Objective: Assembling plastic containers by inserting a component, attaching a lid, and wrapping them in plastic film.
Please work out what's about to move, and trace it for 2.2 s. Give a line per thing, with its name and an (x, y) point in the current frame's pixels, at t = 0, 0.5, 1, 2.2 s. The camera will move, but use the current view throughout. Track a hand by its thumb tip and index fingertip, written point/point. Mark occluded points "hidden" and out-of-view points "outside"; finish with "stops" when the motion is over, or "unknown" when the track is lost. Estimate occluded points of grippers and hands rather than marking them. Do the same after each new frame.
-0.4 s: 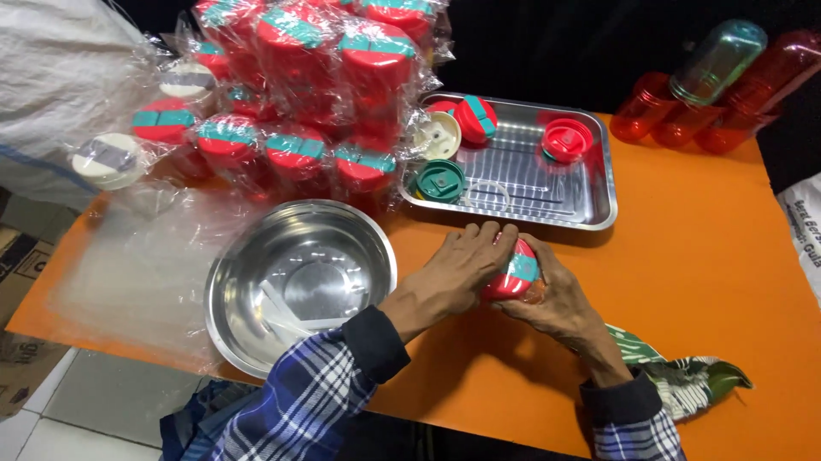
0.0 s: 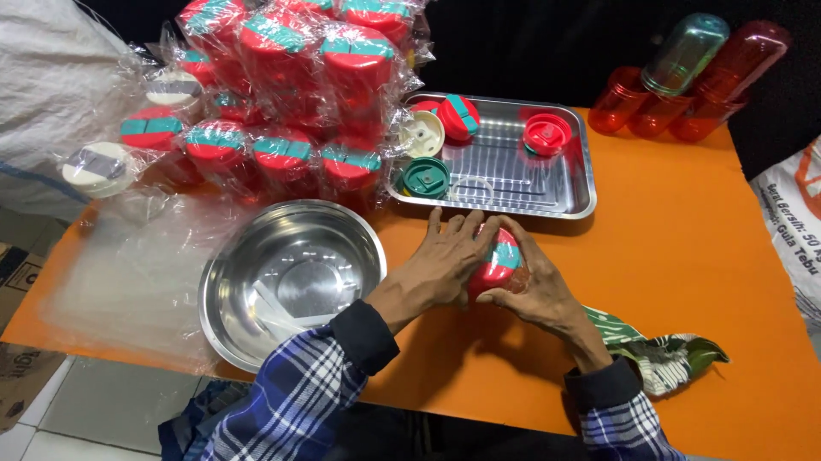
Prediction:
red container with teal-striped lid in plastic film: (499, 265) (491, 256) stops
left hand: (457, 309)/(496, 220) (477, 295)/(488, 219) (474, 304)/(486, 221) (484, 292)/(469, 233)

